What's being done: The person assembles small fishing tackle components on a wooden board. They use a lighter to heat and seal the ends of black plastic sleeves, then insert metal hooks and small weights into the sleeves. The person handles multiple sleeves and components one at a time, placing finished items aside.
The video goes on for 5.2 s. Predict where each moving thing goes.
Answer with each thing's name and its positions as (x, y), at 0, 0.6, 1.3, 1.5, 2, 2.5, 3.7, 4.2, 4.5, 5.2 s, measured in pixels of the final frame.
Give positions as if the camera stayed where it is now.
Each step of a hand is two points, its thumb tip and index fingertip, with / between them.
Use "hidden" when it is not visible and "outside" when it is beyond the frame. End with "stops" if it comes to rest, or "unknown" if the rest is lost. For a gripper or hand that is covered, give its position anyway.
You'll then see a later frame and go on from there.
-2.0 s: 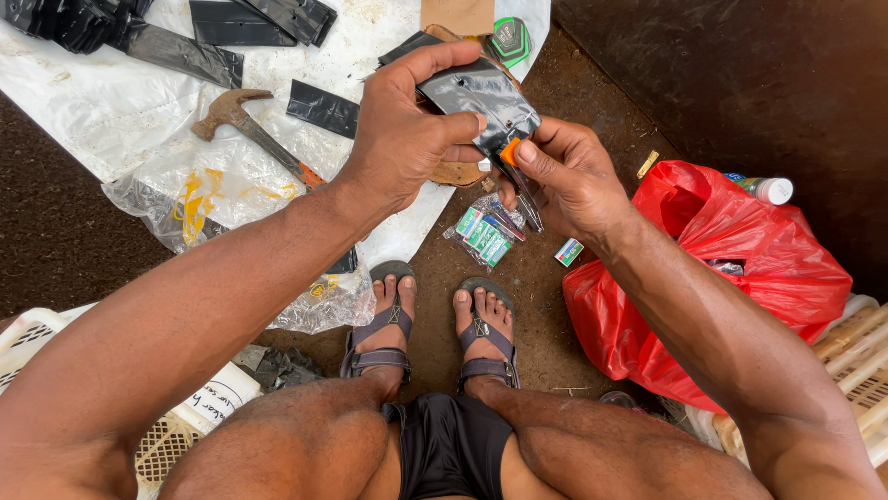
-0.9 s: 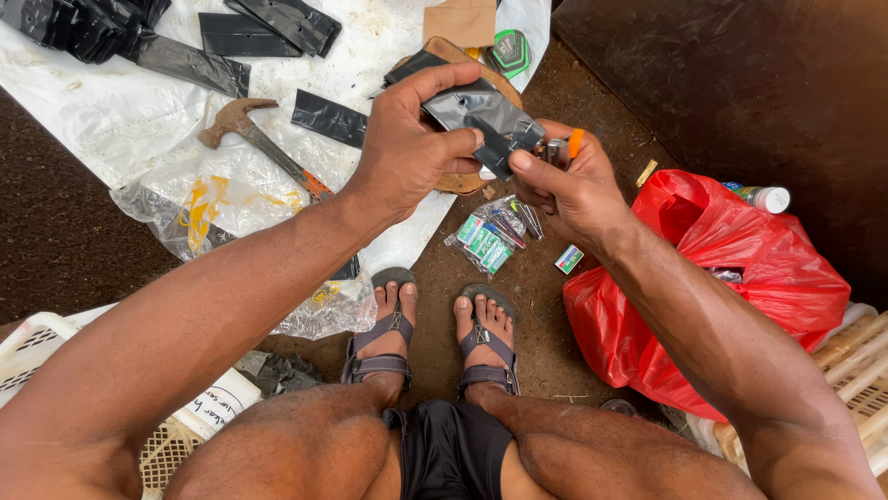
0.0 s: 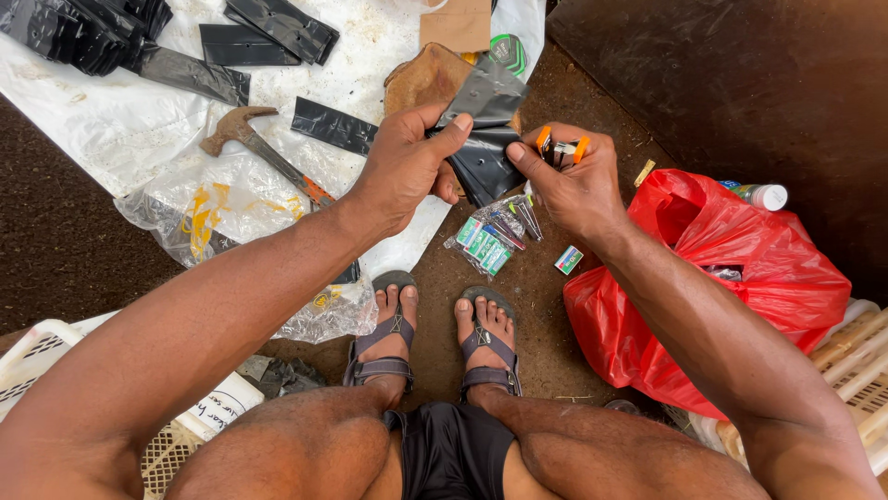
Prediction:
black plastic sleeve: (483, 132) (483, 132) (457, 99) (460, 105) (470, 114) (470, 116) (443, 134) (415, 153) (389, 146) (389, 182)
orange-tipped metal stapler: (561, 149) (558, 144) (514, 193) (500, 189) (497, 191) (501, 192) (537, 166) (538, 176) (527, 178) (528, 185)
left hand: (467, 122)/(482, 129) (459, 121)/(467, 139) (432, 83)/(451, 73) (439, 87)/(457, 84) (451, 99)/(469, 98) (453, 98)/(472, 101) (417, 103)/(438, 102) (391, 128)/(409, 149) (373, 130)/(386, 141) (377, 189)/(390, 177)
right hand: (511, 151)/(517, 157) (515, 152)/(519, 157) (536, 165)/(491, 171) (522, 166)/(485, 177) (513, 164)/(485, 176) (509, 163)/(489, 175) (550, 140)/(519, 156) (525, 191)/(525, 171) (519, 195)/(527, 173) (523, 202)/(523, 181)

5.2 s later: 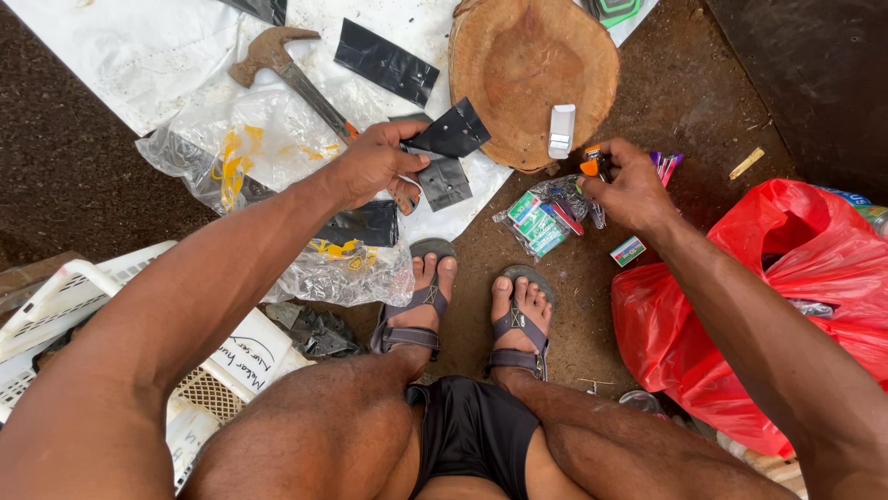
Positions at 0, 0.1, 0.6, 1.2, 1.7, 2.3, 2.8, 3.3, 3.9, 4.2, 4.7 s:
black plastic sleeve: (444, 150) (446, 146) (519, 55) (508, 57) (522, 59) (562, 93) (535, 63) (547, 46) stops
orange-tipped metal stapler: (594, 165) (594, 166) (590, 171) (601, 158) (602, 148) (623, 111) (584, 46) (576, 86) (564, 118) (526, 131) (568, 154)
left hand: (429, 156)/(444, 141) (431, 148)/(444, 135) (494, 65)/(508, 46) (491, 64)/(486, 22) (501, 63)/(493, 17) (520, 100)/outside (494, 89)/(470, 57) (541, 101)/(520, 64) (556, 105)/(559, 94) (533, 80)/(557, 67) (563, 152)/(563, 173)
right hand: (584, 185)/(588, 160) (582, 186)/(585, 161) (575, 186)/(580, 162) (585, 180)/(592, 152) (585, 171)/(599, 138) (600, 87)/(582, 93) (543, 52)/(553, 42) (577, 75)/(556, 29) (594, 117)/(610, 101) (571, 214)/(573, 199) (582, 161)/(580, 138)

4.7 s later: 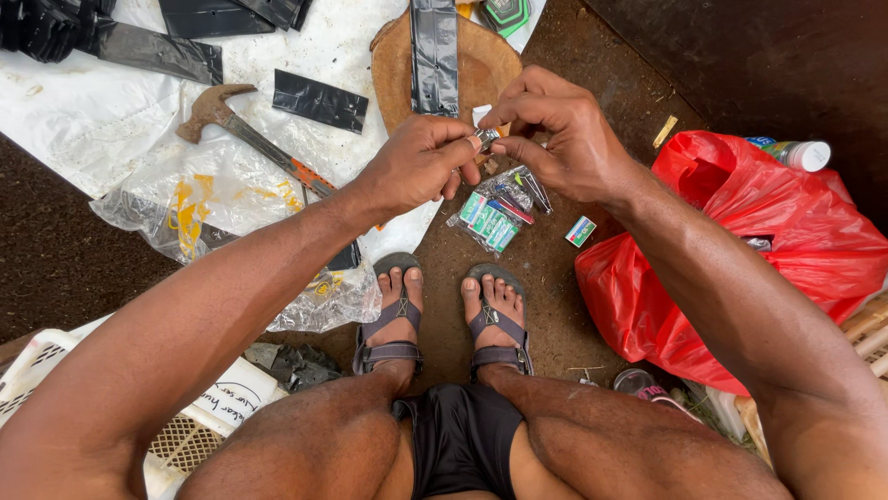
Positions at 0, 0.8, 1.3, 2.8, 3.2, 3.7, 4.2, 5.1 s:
orange-tipped metal stapler: (483, 142) (478, 154) (440, 191) (394, 160) (395, 158) (396, 158) stops
small silver staple strip: hidden hidden hidden hidden (484, 143) (484, 81) stops
left hand: (478, 141)/(486, 161) (488, 162)/(469, 174) (475, 166)/(496, 134) (415, 134)/(419, 143) (415, 136)/(421, 142) (416, 136)/(423, 141) (420, 135)/(424, 134) (425, 138)/(430, 131)
right hand: (495, 145)/(486, 124) (497, 171)/(493, 148) (504, 162)/(504, 150) (501, 149)/(499, 137) (491, 149)/(493, 143) (510, 79)/(508, 71) (494, 92)/(489, 63) (489, 89)/(491, 70)

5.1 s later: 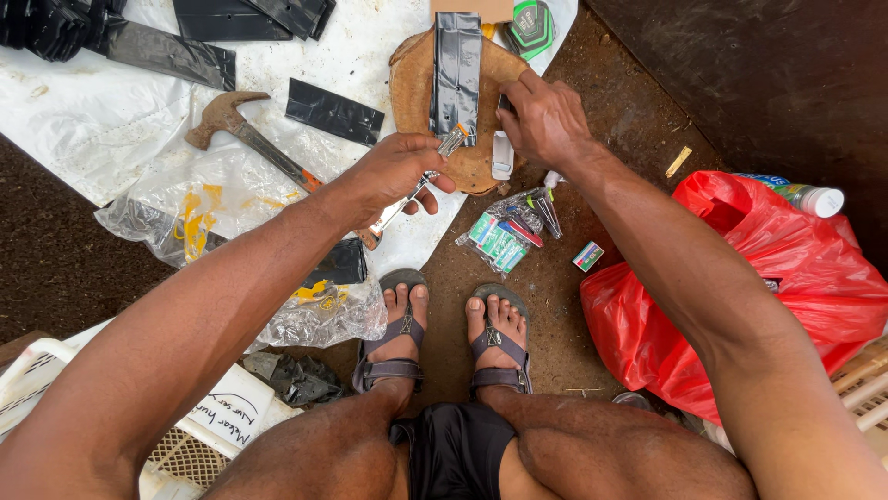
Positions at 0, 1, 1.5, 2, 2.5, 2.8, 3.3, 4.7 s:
orange-tipped metal stapler: (415, 185) (429, 178) (434, 188) (445, 207) (446, 211) (446, 212) (461, 215) (480, 137)
small silver staple strip: hidden (520, 105) (529, 101) (484, 183) (479, 186) hidden hidden hidden
left hand: (442, 162)/(445, 152) (448, 150)/(456, 173) (455, 162)/(453, 149) (479, 175)/(467, 144) (479, 177)/(472, 145) (475, 174)/(470, 147) (464, 190)/(431, 211) (461, 126)/(460, 147)
right hand: (506, 110)/(509, 91) (527, 111)/(527, 103) (533, 109)/(538, 105) (491, 192)/(496, 178) (492, 195)/(491, 181) (495, 198)/(491, 177) (472, 219)/(464, 199) (494, 199)/(488, 150)

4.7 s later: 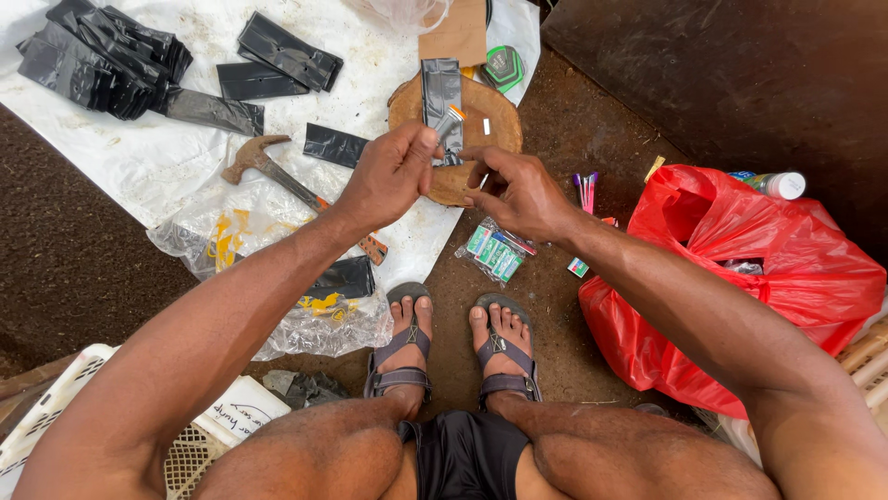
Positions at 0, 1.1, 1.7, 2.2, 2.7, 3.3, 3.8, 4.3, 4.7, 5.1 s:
orange-tipped metal stapler: (438, 133) (415, 209) (382, 195) (411, 186) stops
green-tipped metal stapler: (532, 231) (532, 231) (532, 231) (535, 222) (537, 231) (529, 214) (489, 225) (490, 214) (484, 201) (482, 205)
left hand: (432, 136)/(436, 157) (423, 223)/(429, 214) (368, 216)/(369, 204) (398, 205)/(381, 193) (382, 203)/(369, 179) (439, 236)/(430, 216) (482, 240)/(473, 224) (483, 223)/(477, 216) (465, 202)/(457, 187) (461, 218)/(456, 203)
right hand: (470, 200)/(461, 158) (453, 245)/(454, 227) (513, 204)/(513, 198) (534, 210)/(534, 208) (541, 240)/(550, 228) (520, 234)/(530, 216) (488, 238)/(489, 219) (496, 223)/(496, 216) (520, 211)/(524, 198) (529, 207)/(525, 186)

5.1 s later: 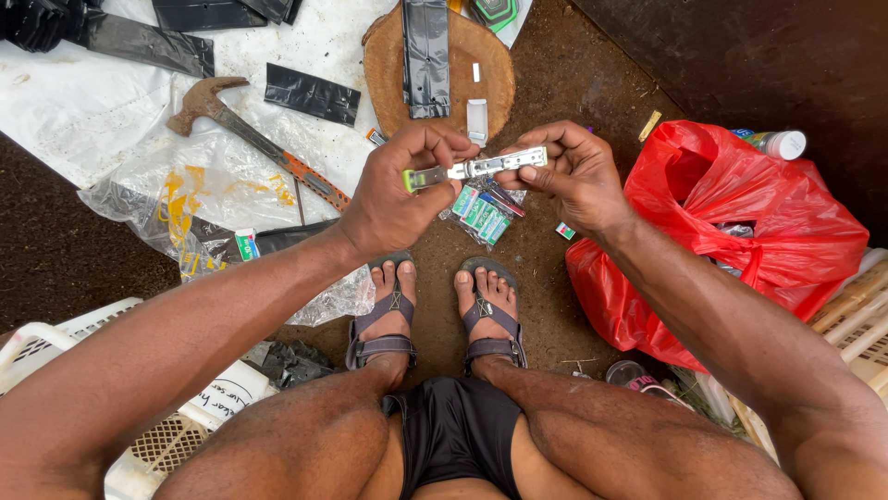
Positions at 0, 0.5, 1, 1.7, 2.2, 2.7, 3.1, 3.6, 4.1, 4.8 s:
green-tipped metal stapler: (475, 168) (452, 218) (481, 199) (455, 217) (420, 189) (401, 148) (396, 147) (399, 158) stops
left hand: (453, 185)/(448, 168) (475, 199)/(466, 218) (487, 192)/(469, 226) (451, 214)/(485, 209) (437, 184)/(445, 187) (410, 140)/(427, 132) (405, 139)/(421, 132) stops
right hand: (527, 170)/(524, 147) (499, 200)/(492, 186) (482, 206)/(477, 193) (498, 188)/(490, 175) (504, 105)/(496, 95) (480, 70)/(491, 74) (504, 71)/(508, 68) (498, 72)/(494, 66) (498, 82)/(499, 69) (497, 77)/(506, 71)

